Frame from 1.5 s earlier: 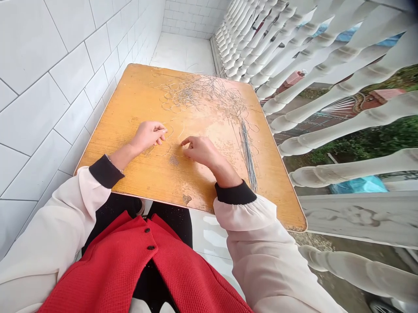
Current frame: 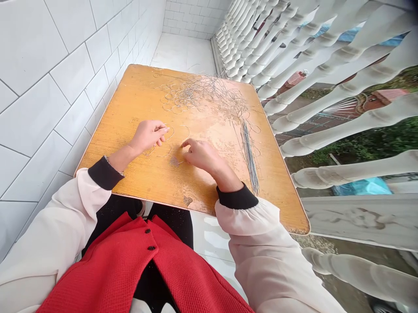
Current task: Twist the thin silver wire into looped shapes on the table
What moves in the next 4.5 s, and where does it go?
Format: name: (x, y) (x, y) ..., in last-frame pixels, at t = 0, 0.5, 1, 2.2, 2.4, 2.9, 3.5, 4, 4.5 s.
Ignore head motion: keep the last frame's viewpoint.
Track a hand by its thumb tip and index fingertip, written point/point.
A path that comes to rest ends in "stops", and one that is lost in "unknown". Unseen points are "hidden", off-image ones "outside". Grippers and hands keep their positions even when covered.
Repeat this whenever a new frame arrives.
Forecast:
thin silver wire: (175, 139) (178, 140) (186, 135) (181, 135) (182, 134) (183, 136) (181, 138) (187, 140) (187, 139)
left hand: (168, 130)/(166, 136) (169, 136)/(168, 140) (185, 132)/(183, 130) (178, 125)/(182, 124) (180, 128)/(184, 127) (181, 128)/(184, 127) (179, 128)/(182, 127) (182, 133)/(186, 130) (175, 127)/(175, 131)
right hand: (190, 154)/(181, 148) (185, 153)/(183, 153) (190, 144)/(185, 146) (180, 136)/(180, 140) (182, 136)/(180, 141) (182, 136)/(179, 141) (179, 145)/(181, 146) (189, 126)/(190, 136) (191, 130)/(192, 136)

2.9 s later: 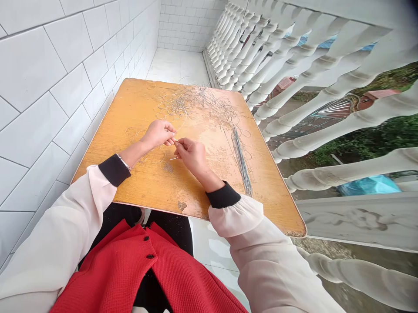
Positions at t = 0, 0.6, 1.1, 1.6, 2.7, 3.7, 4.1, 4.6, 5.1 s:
thin silver wire: (175, 143) (173, 146) (179, 147) (179, 147) (150, 145) (151, 147) (154, 138) (152, 134) (150, 132)
left hand: (173, 136)/(175, 135) (172, 136)/(174, 135) (174, 141)/(177, 138) (168, 136)/(168, 139) (137, 129)/(142, 123) (151, 159)/(152, 142) (153, 149)/(155, 136) (150, 146)/(154, 133) (145, 127)/(148, 122)
right hand: (175, 144)/(173, 148) (173, 152)/(174, 153) (180, 134)/(182, 143) (183, 137)/(184, 143) (170, 160)/(173, 145) (158, 171)/(156, 151) (155, 160)/(155, 142) (154, 157)/(154, 141) (168, 117)/(168, 118)

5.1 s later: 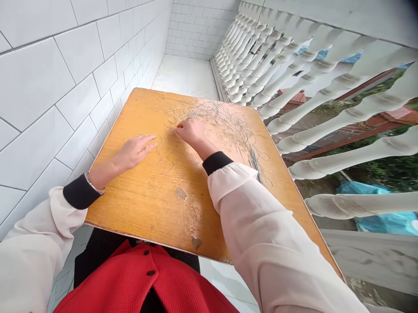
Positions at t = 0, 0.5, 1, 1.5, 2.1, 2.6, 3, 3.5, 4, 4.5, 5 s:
thin silver wire: hidden hidden hidden (211, 113) (197, 121) (193, 157) (189, 162) (189, 153) (171, 163) (178, 162) (170, 163)
left hand: (155, 144)/(157, 137) (155, 151)/(157, 144) (153, 152)/(156, 145) (151, 152)/(154, 144) (174, 144)/(172, 133) (191, 154)/(182, 161) (186, 161)/(178, 169) (175, 153)/(169, 158) (166, 143)/(165, 151) (183, 166)/(179, 164) (175, 158)/(174, 158)
right hand: (178, 130)/(177, 131) (200, 110)/(204, 109) (206, 109)/(205, 104) (213, 112)/(213, 110) (207, 114)/(205, 114) (208, 148)/(204, 149) (204, 158)/(203, 161) (215, 149)/(219, 150) (171, 184)/(165, 179) (170, 177)/(172, 179) (171, 176)/(168, 176)

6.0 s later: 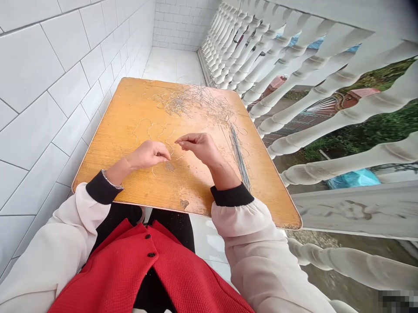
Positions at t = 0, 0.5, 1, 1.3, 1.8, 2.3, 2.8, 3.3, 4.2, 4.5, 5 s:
thin silver wire: (168, 155) (172, 149) (172, 138) (171, 138) (170, 138) (169, 141) (169, 143) (171, 149) (154, 127) (148, 123) (160, 127)
left hand: (166, 160)/(170, 164) (167, 155)/(170, 158) (170, 140)/(167, 142) (172, 138)/(169, 143) (168, 142)/(165, 143) (166, 139)/(163, 140) (164, 139)/(162, 139) (172, 152)/(171, 153) (159, 133)/(157, 136) (155, 129)/(154, 131) (162, 135)/(156, 137)
right hand: (178, 144)/(175, 144) (179, 139)/(175, 136) (172, 136)/(170, 141) (173, 139)/(168, 145) (173, 138)/(169, 141) (175, 132)/(170, 140) (176, 133)/(173, 140) (179, 128)/(175, 137) (162, 148)/(166, 146) (157, 149)/(160, 153) (174, 142)/(172, 147)

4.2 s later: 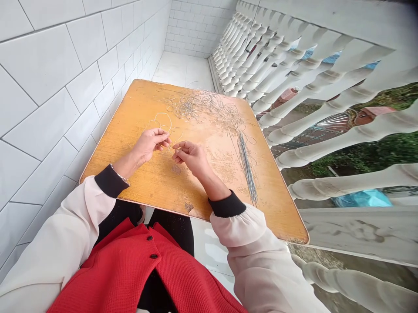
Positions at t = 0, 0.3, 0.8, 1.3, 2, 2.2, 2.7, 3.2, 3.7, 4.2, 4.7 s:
thin silver wire: (165, 129) (159, 124) (170, 129) (174, 132) (171, 130) (170, 129) (166, 127) (168, 128) (172, 130) (170, 127) (179, 144)
left hand: (168, 135)/(167, 138) (165, 131)/(164, 132) (171, 136)/(166, 138) (173, 142)/(169, 143) (174, 138)/(168, 140) (170, 137)/(167, 138) (167, 134)/(165, 136) (168, 132)/(165, 134) (170, 134)/(170, 137) (169, 133)/(169, 135) (178, 145)/(178, 148)
right hand: (170, 149)/(174, 149) (165, 151)/(168, 155) (183, 145)/(181, 150) (187, 142)/(184, 146) (181, 143)/(177, 148) (184, 143)/(178, 148) (179, 142)/(177, 145) (174, 145)/(172, 146) (174, 150)/(169, 153) (165, 152)/(163, 151) (181, 137)/(179, 141)

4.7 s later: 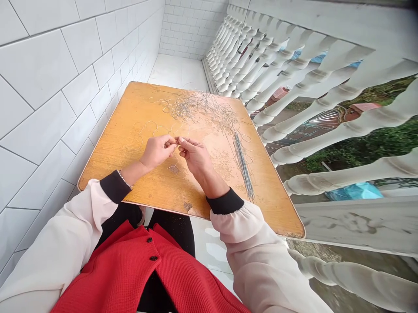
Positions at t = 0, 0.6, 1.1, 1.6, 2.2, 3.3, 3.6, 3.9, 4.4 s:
thin silver wire: (176, 144) (176, 154) (173, 159) (175, 160) (175, 156) (168, 145) (166, 157) (169, 156) (166, 154)
left hand: (175, 146)/(175, 148) (176, 155)/(177, 157) (174, 157)/(174, 158) (175, 158)/(174, 158) (174, 148)/(174, 149) (162, 131)/(162, 133) (167, 142)/(169, 142) (166, 146)/(170, 145) (167, 141)/(169, 139)
right hand: (177, 138)/(176, 141) (186, 134)/(184, 137) (193, 134)/(186, 136) (187, 136)/(182, 138) (193, 128)/(187, 128) (169, 143)/(170, 150) (176, 139)/(175, 134) (177, 142)/(171, 145) (176, 140)/(172, 141)

